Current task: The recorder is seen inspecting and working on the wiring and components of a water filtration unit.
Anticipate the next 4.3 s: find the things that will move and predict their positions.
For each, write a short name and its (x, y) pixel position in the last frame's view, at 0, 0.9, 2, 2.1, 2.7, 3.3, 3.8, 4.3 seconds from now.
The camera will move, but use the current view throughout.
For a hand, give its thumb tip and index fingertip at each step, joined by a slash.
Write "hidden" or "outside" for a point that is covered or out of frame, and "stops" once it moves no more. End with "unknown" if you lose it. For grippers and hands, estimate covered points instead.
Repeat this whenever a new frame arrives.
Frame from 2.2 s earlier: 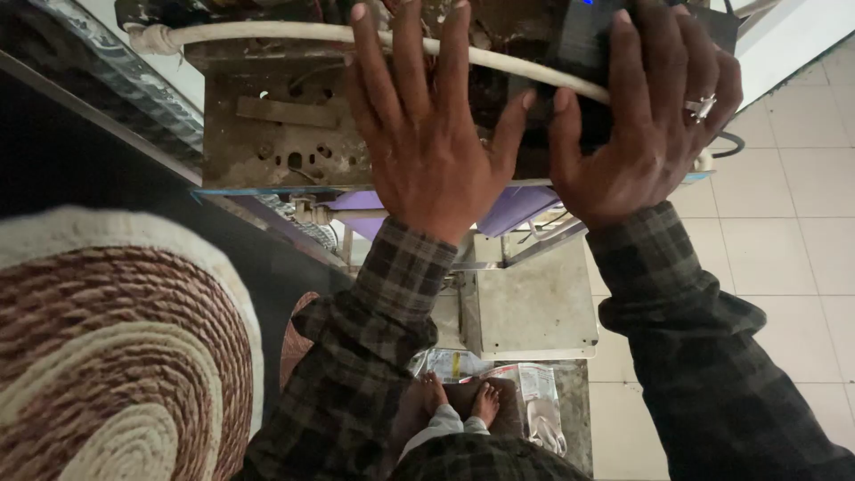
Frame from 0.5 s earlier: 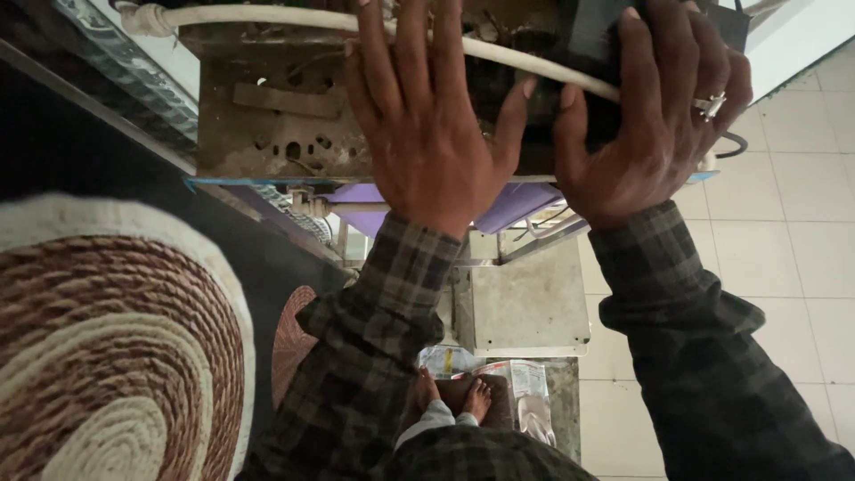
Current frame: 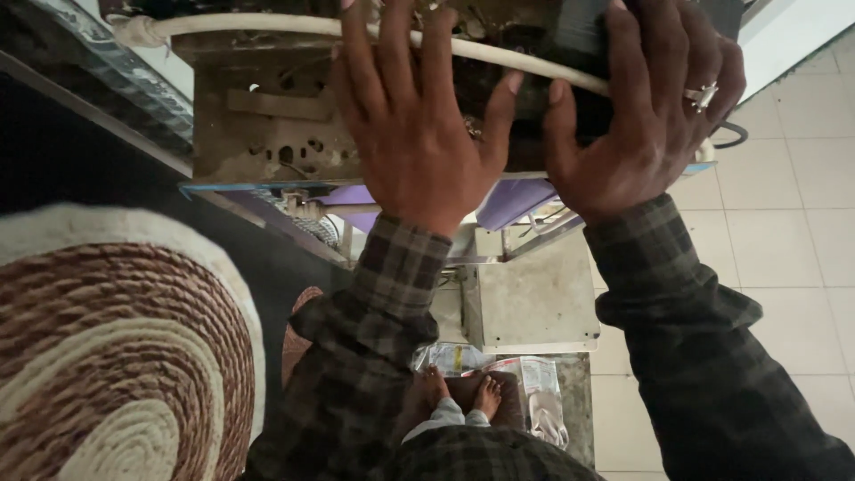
right hand: (565, 86)/(619, 11) (570, 93)/(615, 10) (565, 91)/(622, 13) (574, 99)/(621, 12) (570, 95)/(620, 9) (578, 102)/(621, 11) (567, 98)/(616, 13) (577, 106)/(619, 10)

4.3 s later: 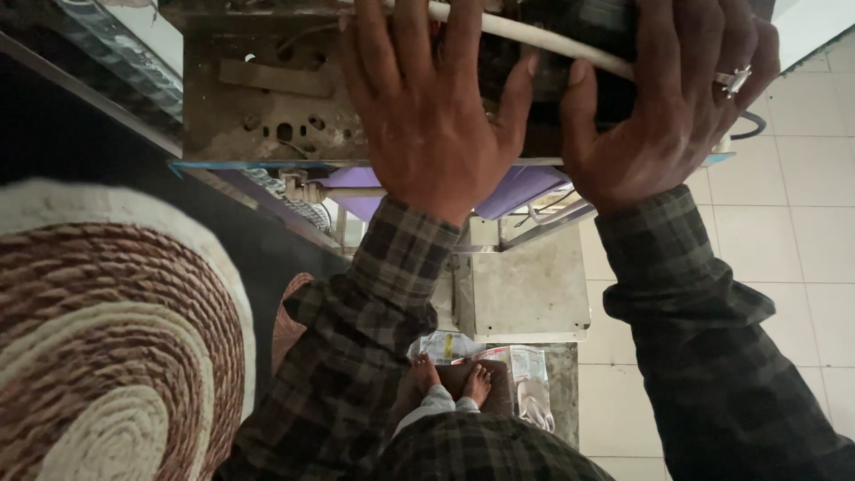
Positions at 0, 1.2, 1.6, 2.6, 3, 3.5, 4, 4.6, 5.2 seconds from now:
right hand: (600, 88)/outside (601, 89)/outside (602, 88)/outside (575, 77)/outside (617, 61)/outside (612, 63)/outside (617, 69)/outside (608, 65)/outside (616, 68)/outside

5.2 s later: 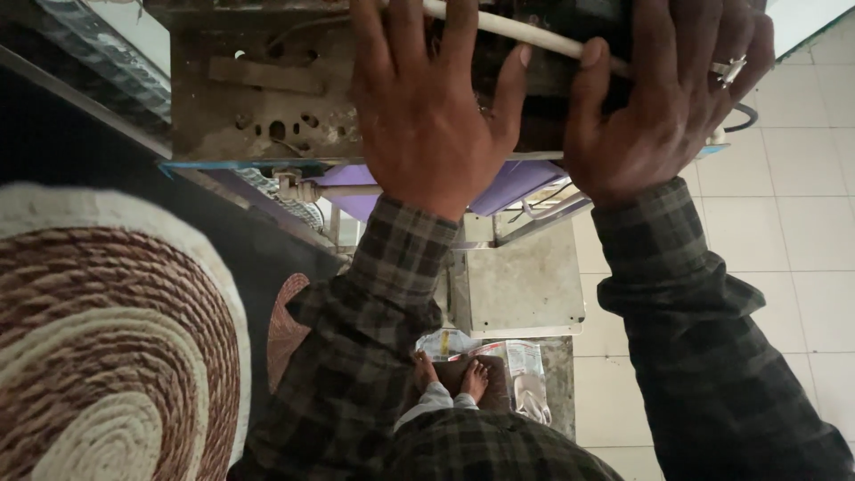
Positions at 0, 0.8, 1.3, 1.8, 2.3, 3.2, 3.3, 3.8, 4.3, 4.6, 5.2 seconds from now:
right hand: (610, 57)/outside (609, 58)/outside (607, 58)/outside (599, 51)/outside (604, 54)/outside (606, 54)/outside (609, 63)/outside (564, 76)/outside (561, 77)/(631, 3) (564, 79)/(633, 3) (559, 70)/outside

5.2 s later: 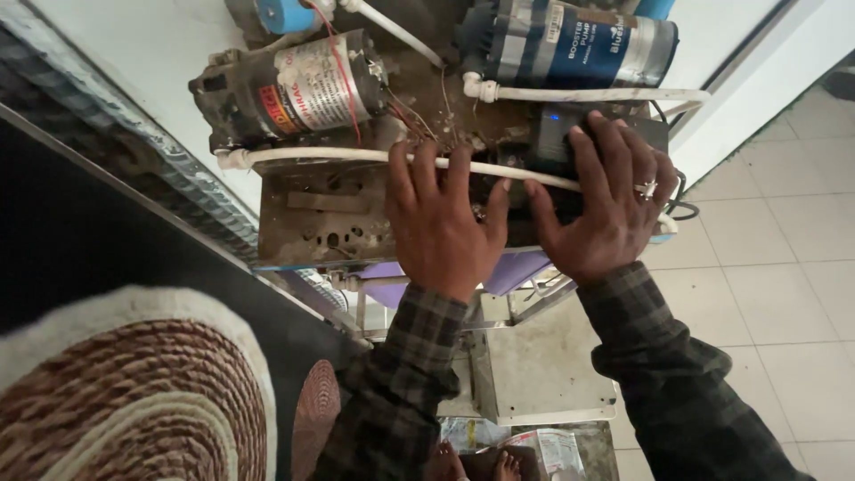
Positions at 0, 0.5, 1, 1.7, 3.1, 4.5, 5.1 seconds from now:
left hand: (504, 182)/(464, 145) (507, 181)/(464, 146) (508, 185)/(463, 150) (508, 184)/(465, 145) (505, 186)/(463, 149) (519, 199)/(482, 141) (527, 207)/(486, 160)
right hand: (533, 183)/(578, 135) (546, 184)/(576, 134) (555, 191)/(589, 134) (554, 185)/(590, 143) (575, 195)/(590, 138) (563, 205)/(606, 144) (565, 214)/(607, 153)

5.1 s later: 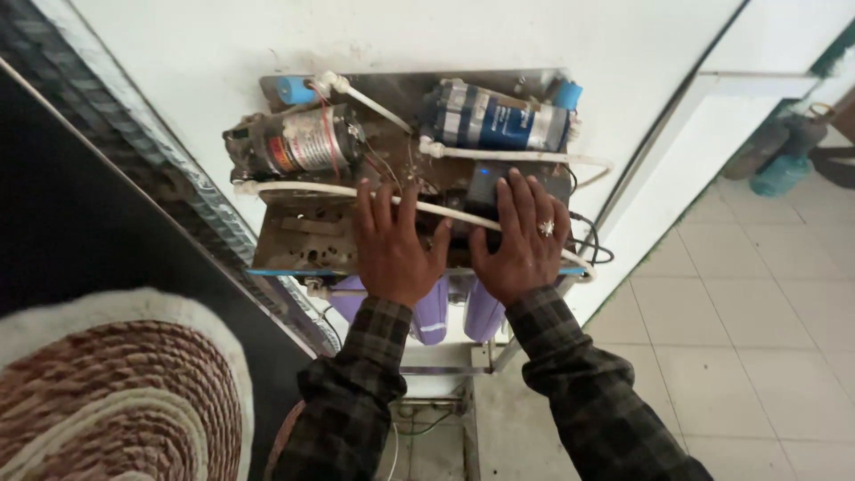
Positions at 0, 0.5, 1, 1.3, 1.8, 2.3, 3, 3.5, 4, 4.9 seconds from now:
black power adapter with blue LED: (517, 191) (517, 191) (517, 191) (517, 191) (522, 189) (531, 185) (551, 188) stops
left hand: (448, 220)/(415, 183) (446, 221)/(413, 185) (440, 223)/(406, 177) (434, 225)/(410, 191) (450, 237)/(421, 216) (422, 228)/(418, 227) (409, 224)/(410, 225) (410, 231)/(408, 232) (404, 234)/(402, 233) (407, 234)/(410, 227)
right hand: (482, 229)/(502, 181) (481, 230)/(504, 182) (486, 228)/(506, 181) (488, 222)/(502, 183) (519, 227)/(532, 172) (534, 212)/(551, 172) (554, 212)/(567, 170) (551, 206)/(566, 166) (498, 204)/(499, 167) (445, 203)/(455, 188)

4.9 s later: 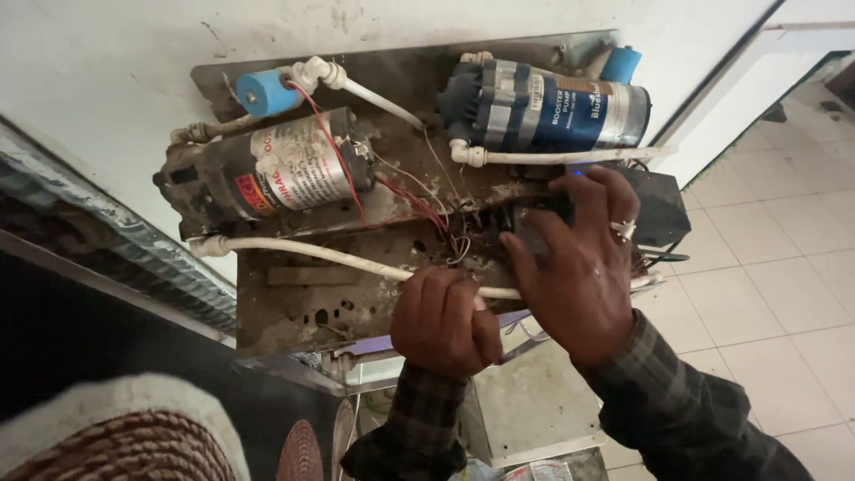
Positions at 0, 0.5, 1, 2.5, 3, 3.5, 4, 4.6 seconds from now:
thin red wire: hidden hidden hidden (542, 220) (548, 227) (549, 224) (560, 195) (521, 217)
left hand: (474, 298)/(471, 284) (469, 296)/(468, 288) (474, 295)/(470, 285) (478, 299)/(476, 291) (477, 303)/(474, 292) (473, 303)/(471, 302) stops
right hand: (511, 243)/(527, 226) (527, 220)/(532, 213) (515, 225)/(527, 213) (551, 245)/(549, 228) (561, 263)/(562, 247) (564, 244)/(568, 233) (571, 202)/(575, 190) (532, 237)/(528, 217)

